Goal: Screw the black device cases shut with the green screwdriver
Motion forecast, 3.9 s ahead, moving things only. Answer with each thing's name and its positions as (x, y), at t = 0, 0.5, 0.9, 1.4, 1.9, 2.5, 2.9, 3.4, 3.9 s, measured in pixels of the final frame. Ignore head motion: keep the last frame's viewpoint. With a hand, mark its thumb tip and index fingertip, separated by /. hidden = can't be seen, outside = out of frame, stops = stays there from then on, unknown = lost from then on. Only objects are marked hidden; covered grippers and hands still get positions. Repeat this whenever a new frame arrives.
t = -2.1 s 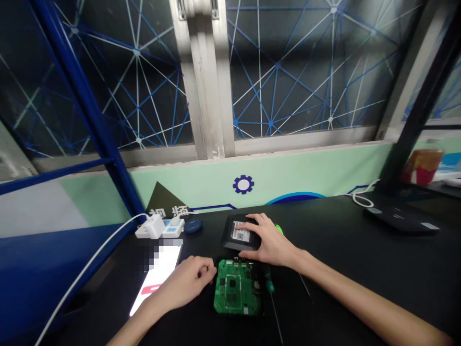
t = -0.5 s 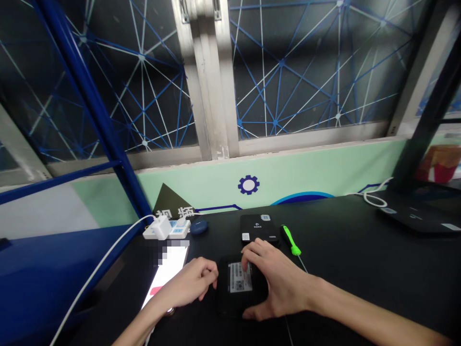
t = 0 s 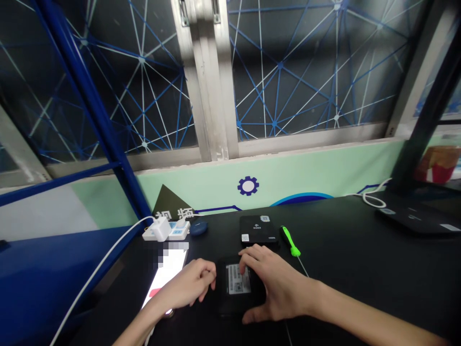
left hand: (217, 274)/(213, 290) (217, 274)/(214, 290) (218, 274)/(215, 292) (221, 272)/(216, 289) (229, 300)/(227, 260) (229, 321)/(229, 263) (230, 311)/(227, 255) (231, 304)/(223, 251) (232, 306)/(224, 253)
right hand: (248, 324)/(244, 276) (253, 323)/(240, 276) (254, 322)/(247, 278) (255, 329)/(251, 282) (254, 325)/(249, 283) (255, 330)/(246, 283) (251, 325)/(235, 266) (249, 323)/(233, 261) (250, 324)/(232, 262)

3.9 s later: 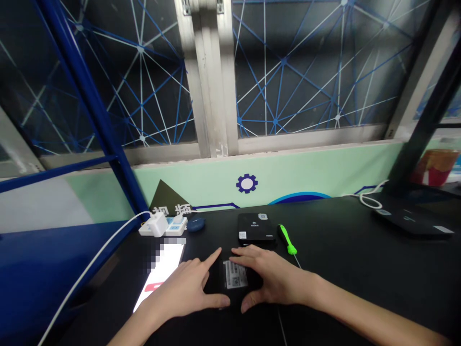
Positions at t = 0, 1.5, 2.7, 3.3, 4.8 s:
left hand: (227, 302)/(220, 249) (211, 241)/(212, 250) (204, 237)/(205, 244) stops
right hand: (245, 320)/(228, 259) (239, 300)/(224, 274) (245, 326)/(229, 243) (243, 315)/(227, 248) (240, 330)/(223, 291)

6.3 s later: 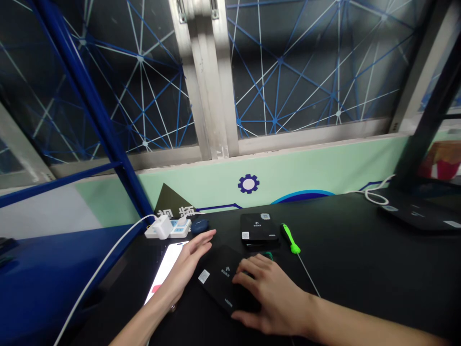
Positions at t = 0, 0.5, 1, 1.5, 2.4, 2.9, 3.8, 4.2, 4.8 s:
black device case with labelled cover: (228, 279) (228, 269) (221, 266) (221, 248) (223, 237) (220, 238) (223, 235) stops
black device case with stickers: (258, 226) (258, 226) (258, 226) (258, 226) (255, 227) (250, 229) (236, 279) (235, 290) (238, 288)
left hand: (211, 242)/(216, 230) (221, 259)/(221, 232) (234, 285)/(232, 246) (234, 262)/(233, 235) (228, 242)/(227, 230) (219, 243)/(221, 236) (230, 267)/(223, 254) (219, 247)/(224, 240) (220, 248)/(223, 235)
right hand: (234, 321)/(235, 289) (245, 296)/(231, 273) (257, 237)/(250, 233) (259, 232)/(253, 227) (258, 245)/(250, 215) (258, 247)/(246, 212) (252, 314)/(235, 258) (248, 333)/(234, 267) (254, 321)/(239, 261)

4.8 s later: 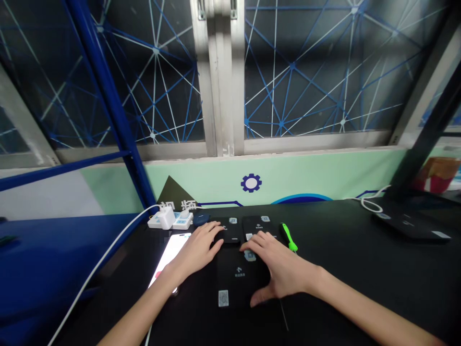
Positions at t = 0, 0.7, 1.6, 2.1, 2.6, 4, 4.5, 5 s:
black device case with stickers: (240, 277) (242, 259) (244, 275) stops
bright green and black screwdriver: (291, 242) (291, 242) (291, 242) (291, 242) (292, 240) (254, 226) stops
left hand: (222, 240)/(226, 229) (235, 250)/(228, 241) (234, 304)/(242, 252) (235, 257)/(234, 243) (231, 252)/(228, 250) stops
right hand: (254, 306)/(242, 253) (254, 246)/(246, 228) (265, 304)/(249, 282) (281, 227)/(289, 232) (285, 235)/(294, 235) (249, 242)/(253, 240) (252, 238)/(250, 244) (250, 243)/(256, 243)

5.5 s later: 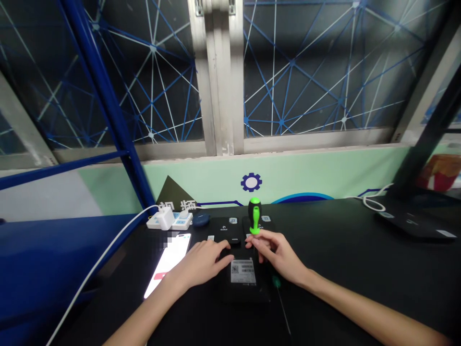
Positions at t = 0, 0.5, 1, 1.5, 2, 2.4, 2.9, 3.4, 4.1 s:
black device case with stickers: (244, 277) (244, 277) (244, 277) (245, 276) (245, 275) (246, 276) (248, 279) (249, 280) (248, 292)
bright green and black screwdriver: (255, 226) (256, 229) (260, 229) (252, 237) (260, 226) (278, 219) (286, 241) (289, 238) (291, 234)
left hand: (233, 255)/(231, 252) (233, 255)/(230, 249) (233, 255)/(230, 249) (234, 255)/(230, 250) (233, 255)/(231, 251) (233, 257)/(232, 253) (233, 259)/(240, 244) (235, 261)/(240, 248) (239, 285)/(242, 259)
right hand: (252, 241)/(246, 243) (252, 242)/(257, 245) (250, 242)/(255, 242) (247, 249)/(253, 250) (249, 240)/(251, 241) (263, 226)/(259, 236) (265, 226)/(263, 254) (269, 222)/(265, 251) (274, 218)/(276, 247)

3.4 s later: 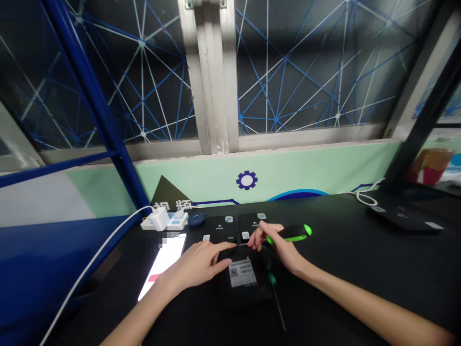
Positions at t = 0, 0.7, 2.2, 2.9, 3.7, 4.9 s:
black device case with stickers: (244, 279) (244, 292) (244, 286) stops
bright green and black screwdriver: (282, 236) (285, 232) (253, 229) (253, 227) (257, 227) (255, 231)
left hand: (230, 261)/(236, 247) (234, 285)/(237, 258) (233, 283)/(226, 262) (233, 282)/(225, 262) (234, 278)/(226, 262) (213, 224)/(195, 239)
right hand: (263, 220)/(260, 249) (268, 216)/(271, 245) (246, 249)/(252, 247) (246, 249)/(256, 243) (247, 244)/(257, 241) (247, 248)/(253, 248)

